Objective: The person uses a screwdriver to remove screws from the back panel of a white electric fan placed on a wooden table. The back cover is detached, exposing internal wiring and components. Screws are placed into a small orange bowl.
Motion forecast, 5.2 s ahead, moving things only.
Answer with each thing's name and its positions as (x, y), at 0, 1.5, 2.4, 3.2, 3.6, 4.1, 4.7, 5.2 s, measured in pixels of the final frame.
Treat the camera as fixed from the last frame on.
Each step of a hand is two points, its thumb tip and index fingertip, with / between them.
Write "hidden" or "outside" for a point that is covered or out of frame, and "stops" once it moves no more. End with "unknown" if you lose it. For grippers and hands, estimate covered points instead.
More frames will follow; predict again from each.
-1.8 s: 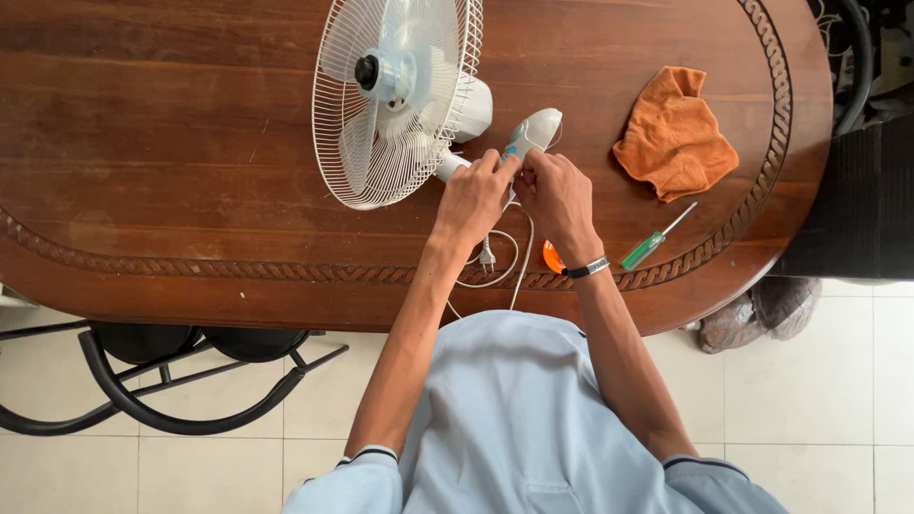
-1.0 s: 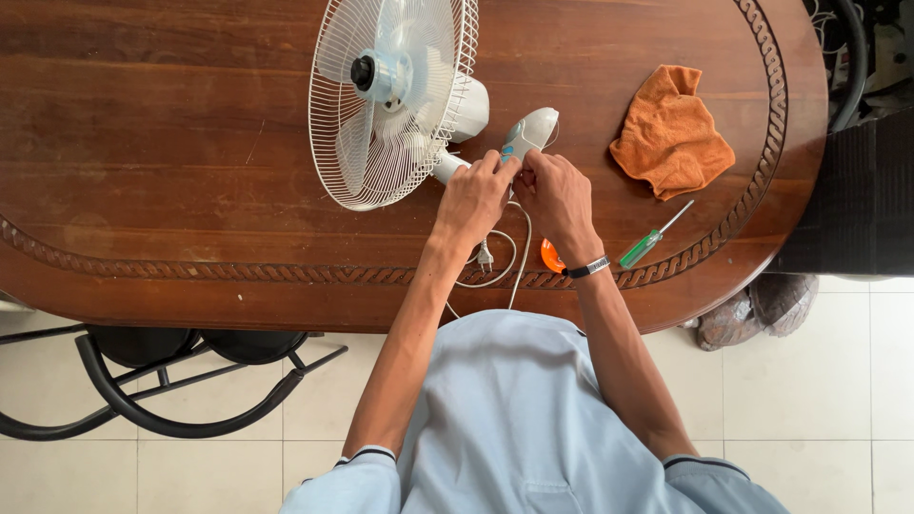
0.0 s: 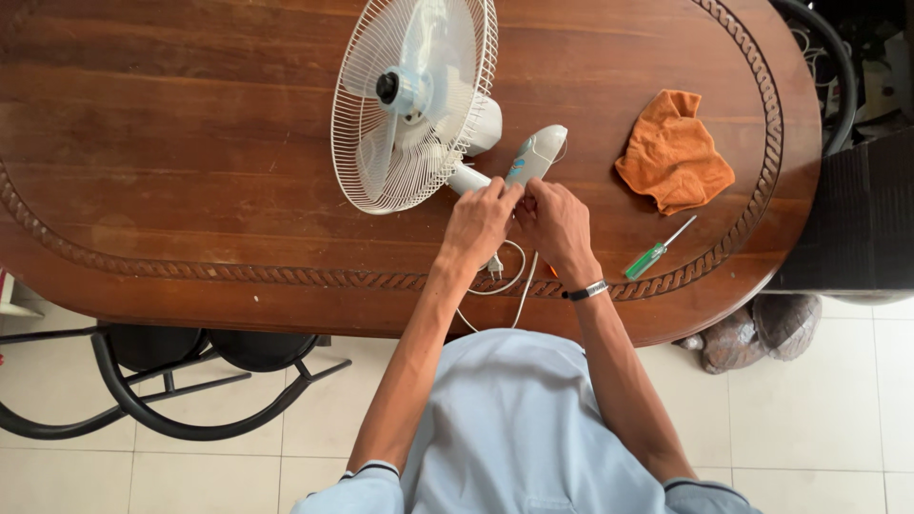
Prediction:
white electric fan: (450, 124) (450, 124) (450, 124) (450, 124) (450, 144) (449, 140) (450, 142) (472, 151)
green-handled screwdriver: (660, 248) (660, 248) (658, 254) (623, 262) (591, 268) (572, 262) (598, 246) (609, 206)
left hand: (505, 214)/(515, 189) (564, 266)/(580, 250) (602, 302)/(603, 292) (504, 235)/(495, 199) (516, 241)/(495, 201) (510, 249)/(500, 211) (507, 223)/(495, 197) (514, 252)/(506, 223)
right hand: (521, 204)/(533, 204) (575, 267)/(588, 268) (623, 267)/(631, 277) (604, 290)/(600, 288) (574, 302)/(573, 297) (562, 302)/(559, 288) (571, 275)/(570, 256) (573, 212)/(576, 222)

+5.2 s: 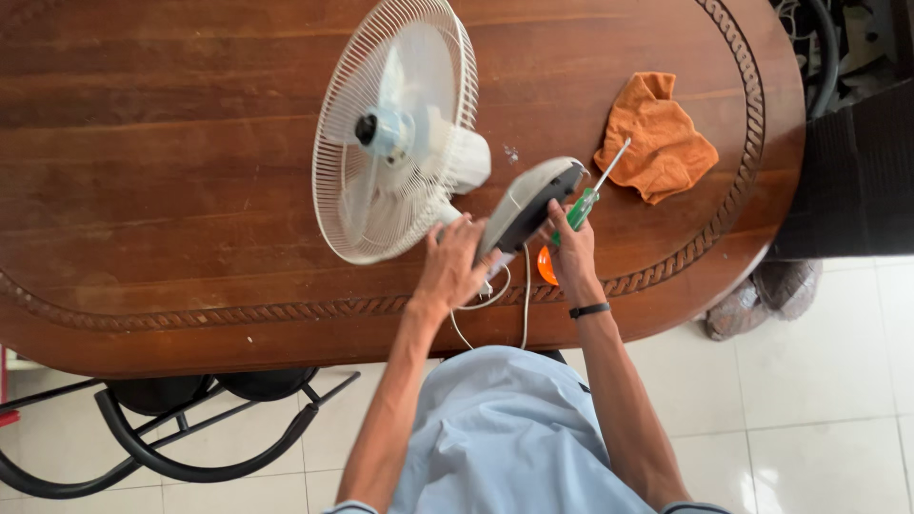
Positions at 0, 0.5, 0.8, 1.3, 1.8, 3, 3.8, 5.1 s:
white electric fan: (437, 160) (435, 144) (434, 143) (447, 130) (445, 133) (435, 146) stops
green-handled screwdriver: (591, 194) (591, 168) (589, 163) (614, 209) (607, 204) (601, 197) (599, 198) (601, 187)
left hand: (499, 252)/(488, 222) (518, 205)/(486, 162) (537, 169)/(526, 132) (537, 161)/(528, 136) (530, 160)/(520, 137) (523, 170)/(514, 144) stops
right hand: (555, 203)/(560, 213) (541, 186)/(560, 198) (546, 183)/(560, 199) (626, 237)/(624, 225) (630, 232)/(631, 213) (636, 205)/(631, 235) (631, 209)/(636, 214) (629, 208)/(658, 180)

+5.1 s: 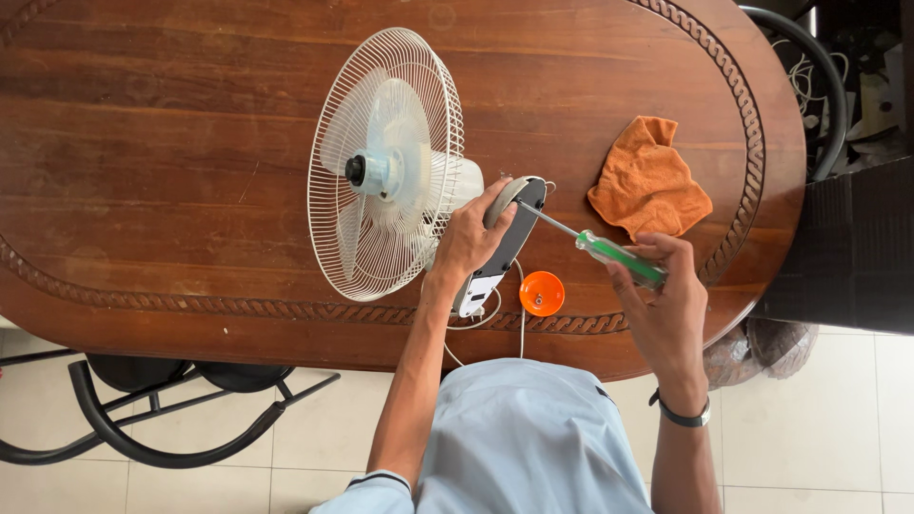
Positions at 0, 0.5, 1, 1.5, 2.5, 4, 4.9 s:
green-handled screwdriver: (586, 240) (586, 242) (587, 243) (587, 242) (589, 241) (585, 256) (559, 186)
right hand: (613, 262)/(644, 237) (613, 262)/(644, 235) (611, 263)/(647, 233) (611, 264)/(641, 237) (614, 262)/(636, 232) (603, 283)/(605, 263) (527, 200)/(538, 201)

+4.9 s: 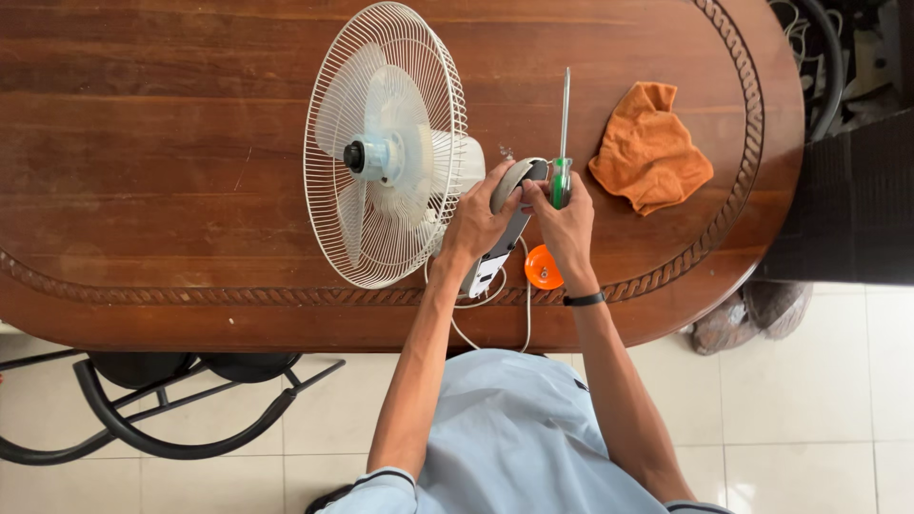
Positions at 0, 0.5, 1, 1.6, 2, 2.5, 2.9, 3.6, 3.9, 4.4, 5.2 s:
green-handled screwdriver: (561, 164) (564, 168) (555, 239) (566, 251) (571, 243) (574, 236) (576, 237) (575, 239) (574, 241) (573, 243) (568, 246)
screw with black rubber foot: (524, 186) (521, 189) (517, 187) (512, 184) (509, 184) stops
left hand: (522, 191)/(511, 161) (519, 192)/(509, 160) (512, 189)/(503, 161) (509, 191)/(503, 164) (507, 195)/(502, 166) (505, 196)/(500, 167) (504, 194)/(499, 166) (508, 195)/(502, 163) (511, 197)/(504, 163) (511, 195)/(502, 162) (505, 191)/(500, 162)
right hand: (529, 180)/(540, 181) (525, 185)/(539, 173) (565, 248)/(560, 252) (575, 262)/(581, 258) (581, 257)/(597, 252) (575, 257)/(603, 236) (584, 257)/(604, 242) (581, 264)/(603, 245) (580, 263)/(597, 250) (579, 269)/(598, 251) (575, 265)/(588, 248)

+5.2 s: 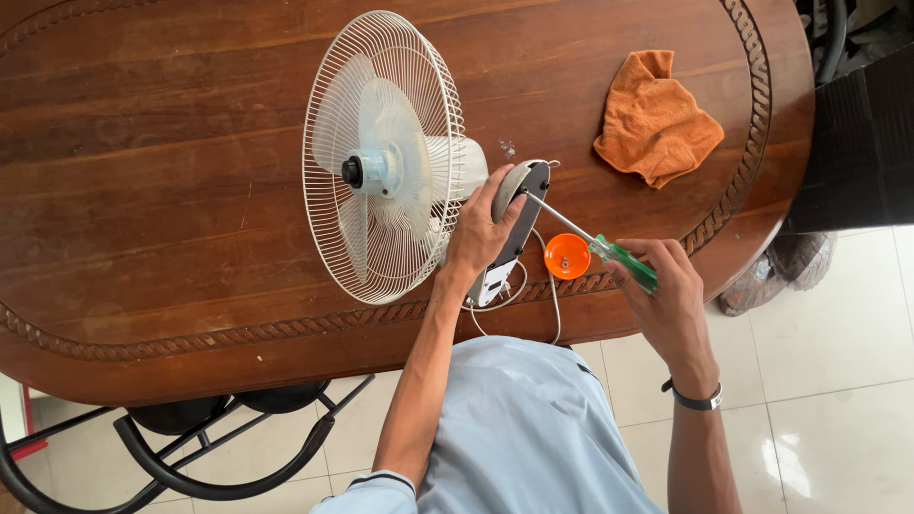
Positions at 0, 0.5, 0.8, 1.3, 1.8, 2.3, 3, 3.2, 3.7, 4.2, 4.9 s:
green-handled screwdriver: (598, 246) (595, 224) (566, 163) (570, 158) (582, 163) (598, 222) (577, 229) (590, 226) (600, 255) (594, 254) (592, 251)
screw with black rubber foot: (526, 191) (527, 192) (526, 190) (528, 191) (534, 196) (566, 247) (550, 265) stops
screw with black rubber foot: (546, 186) (546, 185) hidden hidden hidden (529, 190) (528, 199) (526, 199) (531, 198) (531, 205) (528, 208)
left hand: (523, 197)/(512, 165) (524, 197)/(512, 166) (522, 196)/(510, 164) (528, 199)/(512, 163) (525, 202)/(511, 168) (507, 198)/(493, 169) (517, 211)/(493, 176) (511, 199)/(496, 176) (528, 202)/(521, 171) (527, 209)/(518, 180) (525, 212)/(529, 189)
right hand: (608, 264)/(619, 245) (609, 240)/(582, 251) (533, 191)/(541, 189) (532, 187)/(546, 187) (545, 191)/(555, 191) (569, 242)/(582, 243) (564, 250)/(572, 246) (578, 241)/(585, 245) (613, 267)/(607, 253) (609, 268)/(603, 256) (620, 250)/(603, 268)

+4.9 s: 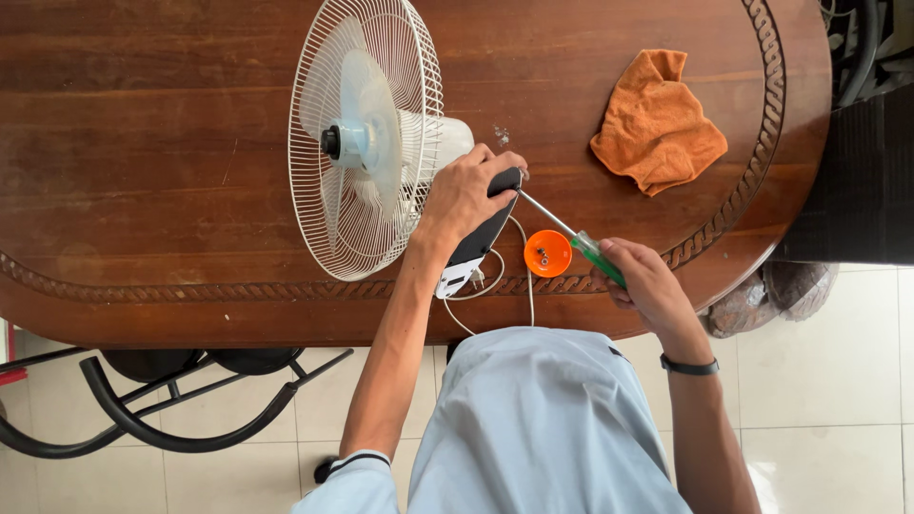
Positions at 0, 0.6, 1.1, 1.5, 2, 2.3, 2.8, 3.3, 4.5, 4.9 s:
right hand: (608, 241)/(589, 258) (601, 242)/(600, 260) (589, 250)/(609, 241) (586, 259)/(615, 244) (589, 266)/(611, 245) (589, 264)/(602, 259) (590, 269)/(601, 257) (584, 271)/(603, 259) (583, 273)/(608, 253) (587, 275)/(609, 249)

